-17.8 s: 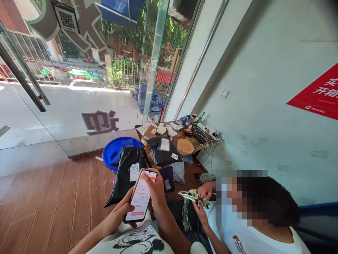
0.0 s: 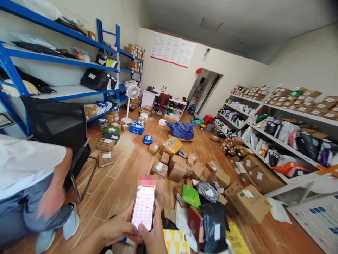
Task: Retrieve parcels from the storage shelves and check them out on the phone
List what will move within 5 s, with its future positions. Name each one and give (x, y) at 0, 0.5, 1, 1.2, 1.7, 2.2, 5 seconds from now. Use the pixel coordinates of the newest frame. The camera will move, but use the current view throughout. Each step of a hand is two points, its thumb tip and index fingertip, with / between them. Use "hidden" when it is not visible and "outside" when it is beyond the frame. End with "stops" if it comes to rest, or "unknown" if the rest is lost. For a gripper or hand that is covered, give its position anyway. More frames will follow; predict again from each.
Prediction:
smartphone: (144, 205) (136, 154) (137, 130) (139, 118) (142, 116) (140, 117) (132, 100)
left hand: (135, 234)/(141, 196) (125, 157)/(138, 150) (131, 131)/(137, 131) (135, 120)/(137, 120) (139, 115)/(141, 116) (137, 117)/(139, 116) (129, 96)/(132, 101)
right hand: (142, 226)/(151, 198) (140, 153)/(139, 155) (138, 125)/(136, 129) (139, 114)/(138, 117) (145, 115)/(143, 116) (142, 117)/(140, 117) (133, 99)/(132, 100)

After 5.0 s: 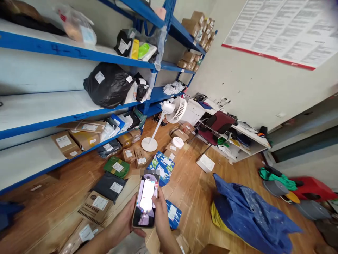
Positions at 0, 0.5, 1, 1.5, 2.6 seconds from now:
smartphone: (146, 200) (161, 173) (166, 160) (169, 158) (166, 159)
left hand: (136, 196)/(148, 191) (156, 165)/(156, 168) (164, 157)/(161, 156) (160, 166)/(163, 155) (160, 163)/(160, 154)
right hand: (152, 194)/(151, 185) (165, 166)/(162, 163) (177, 159)/(170, 155) (181, 156)/(172, 152) (171, 156)/(169, 155)

